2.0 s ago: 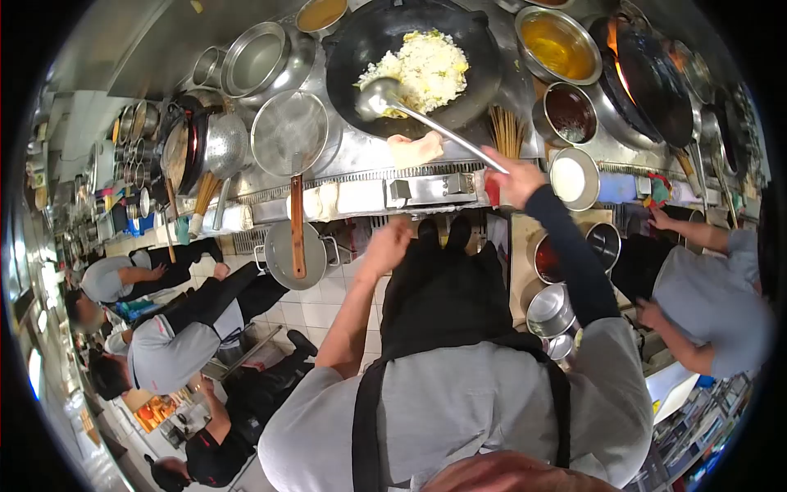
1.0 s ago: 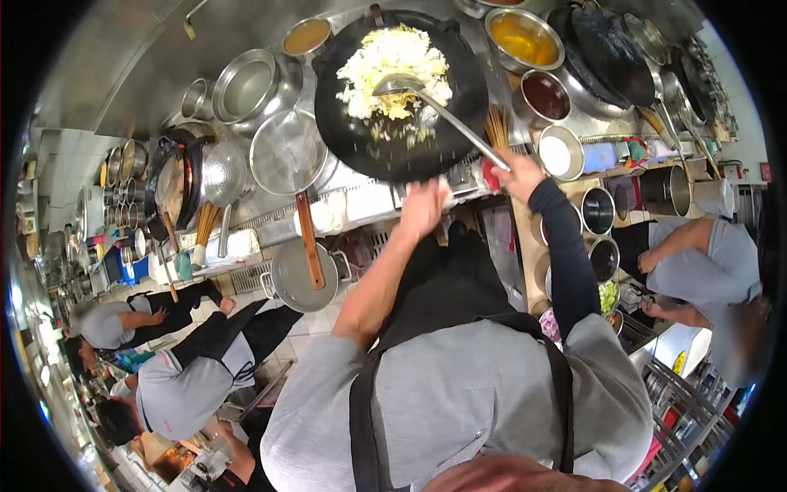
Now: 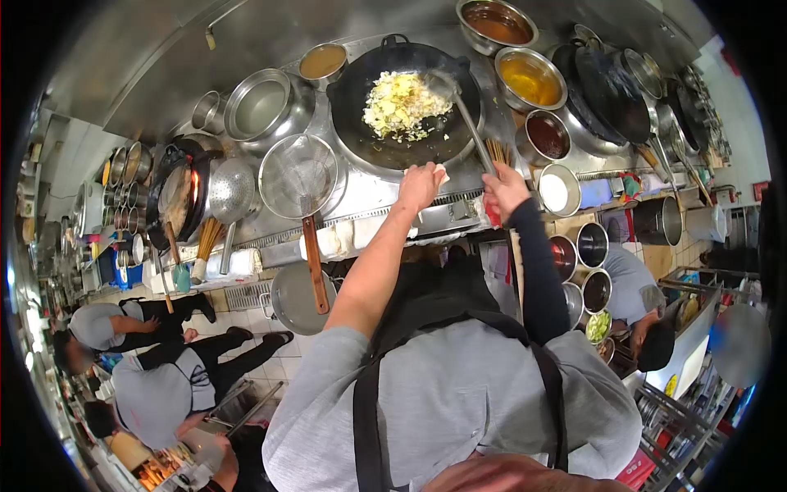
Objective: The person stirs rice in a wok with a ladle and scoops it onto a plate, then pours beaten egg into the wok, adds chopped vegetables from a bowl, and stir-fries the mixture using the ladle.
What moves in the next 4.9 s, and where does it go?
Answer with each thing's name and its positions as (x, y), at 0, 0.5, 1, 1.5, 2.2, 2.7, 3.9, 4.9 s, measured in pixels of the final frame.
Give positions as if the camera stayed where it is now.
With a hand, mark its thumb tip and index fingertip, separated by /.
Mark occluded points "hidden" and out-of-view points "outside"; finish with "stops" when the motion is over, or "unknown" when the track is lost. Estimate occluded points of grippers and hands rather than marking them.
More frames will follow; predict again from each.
black wok with fried rice: (405, 106) (406, 106) (410, 105) (413, 107) (411, 105) (405, 107) (397, 149) (408, 114)
long steel ladle: (441, 85) (397, 67) (386, 73) (394, 101) (427, 87) (387, 96) (398, 171) (441, 147)
left hand: (443, 172)/(432, 175) (443, 171)/(434, 175) (441, 173)/(433, 177) (444, 172)/(433, 178) (442, 171)/(431, 179) (440, 171)/(431, 175) (456, 189)/(447, 187) (446, 179)/(435, 184)
right hand: (483, 174)/(486, 162) (467, 158)/(461, 157) (443, 145)/(444, 145) (452, 167)/(450, 169) (486, 146)/(483, 147) (450, 156)/(444, 153) (546, 206)/(533, 189) (552, 217)/(545, 193)

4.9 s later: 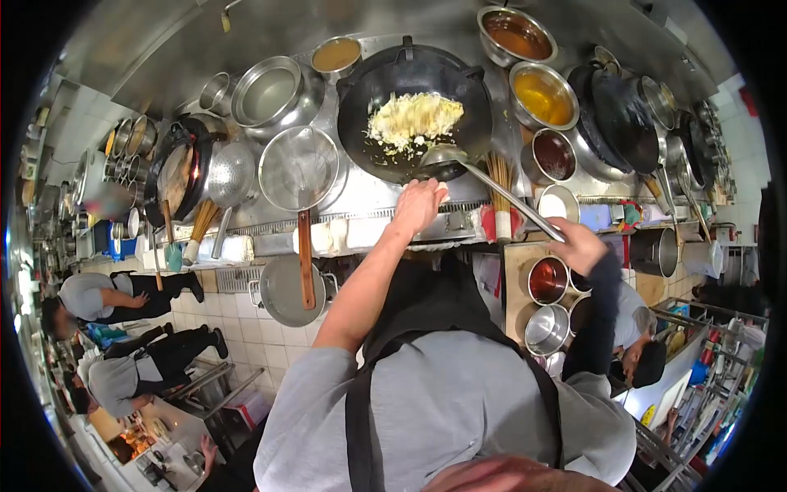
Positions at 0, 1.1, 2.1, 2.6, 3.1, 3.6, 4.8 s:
long steel ladle: (444, 159) (398, 81) (409, 119) (445, 118) (424, 78) (386, 92) (461, 136)
left hand: (445, 191)/(434, 194) (442, 182)/(433, 185) (442, 180)/(433, 181) (442, 181)/(433, 182) (443, 182)/(435, 182) (441, 183)/(433, 182) (395, 220)/(389, 210)
right hand: (547, 242)/(544, 217) (448, 144)/(445, 145) (466, 205)/(462, 202) (493, 205)/(486, 204) (465, 145)/(466, 145) (441, 163)/(437, 161) (547, 211)/(542, 190)

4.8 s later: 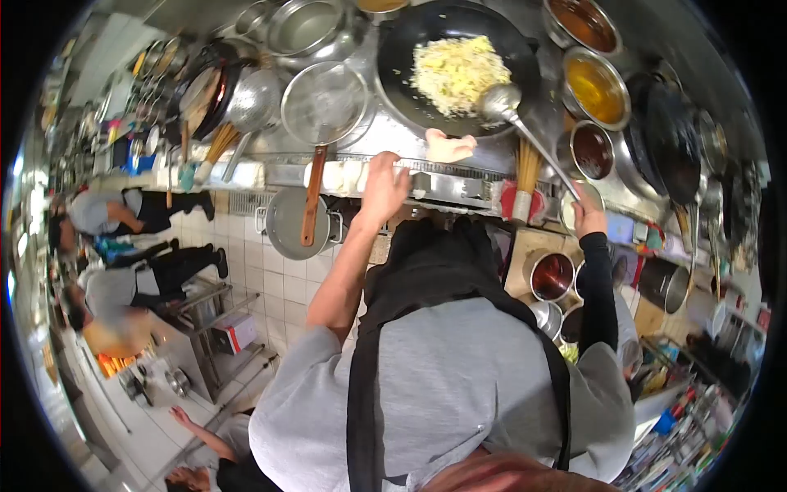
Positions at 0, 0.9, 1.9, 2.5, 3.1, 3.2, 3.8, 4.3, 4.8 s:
black wok with fried rice: (456, 69) (441, 105) (453, 66) (452, 66) (456, 68) (457, 67) (457, 68) (451, 70) (461, 67)
long steel ladle: (499, 103) (442, 84) (489, 56) (432, 32) (440, 42) (444, 37) (449, 58) (469, 48) (451, 38)
pale folded cloth: (450, 146) (454, 198) (466, 146) stops
left hand: (408, 173)/(405, 162) (469, 203)/(461, 202) (475, 144)/(462, 142) stops
right hand: (570, 206)/(571, 183) (528, 194)/(530, 176) (518, 158)/(524, 146) (500, 139)/(488, 129) (477, 111)/(474, 113) (473, 123)/(471, 122) (487, 170)/(483, 160) (514, 129)/(508, 125) (489, 124)/(488, 129)

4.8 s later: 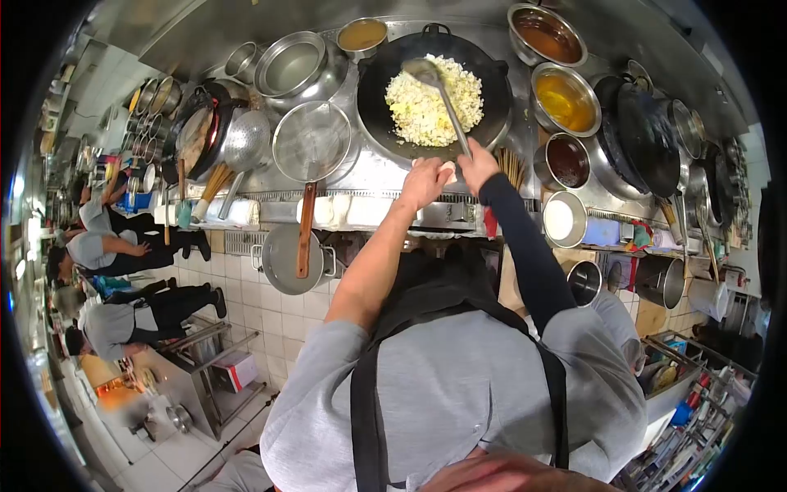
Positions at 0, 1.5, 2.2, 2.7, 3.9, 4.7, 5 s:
black wok with fried rice: (434, 97) (435, 97) (436, 98) (435, 97) (431, 128) (433, 96) (432, 97)
long steel ladle: (422, 71) (425, 63) (432, 91) (469, 96) (434, 106) (418, 90) (452, 132)
pale folded cloth: (444, 171) (443, 171) (444, 170) (442, 170) (436, 234) (435, 174) (433, 172)
left hand: (450, 170)/(440, 171) (449, 170)/(437, 174) (450, 168)/(439, 171) (449, 171)/(438, 173) (443, 227)/(434, 222) (433, 169)/(431, 171) (428, 173)/(427, 164)
right hand: (463, 148)/(463, 153) (465, 121)/(465, 127) (472, 169)/(466, 167) (503, 175)/(496, 171) (510, 217)/(512, 194) (462, 195)/(455, 194) (502, 231)/(504, 204)

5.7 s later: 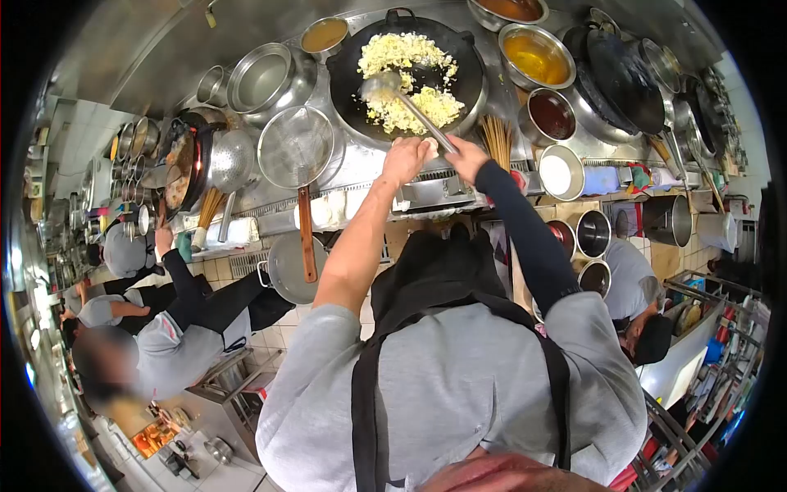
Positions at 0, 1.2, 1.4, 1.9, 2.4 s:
long steel ladle: (381, 87) (404, 58) (407, 78) (427, 117) (426, 117)
left hand: (428, 146)/(421, 150) (425, 147)/(419, 143) (419, 165)/(434, 173) (443, 146)/(444, 147) (460, 138)/(462, 142)
right hand: (453, 157)/(452, 135) (430, 134)/(434, 133) (434, 191)/(443, 162) outside outside

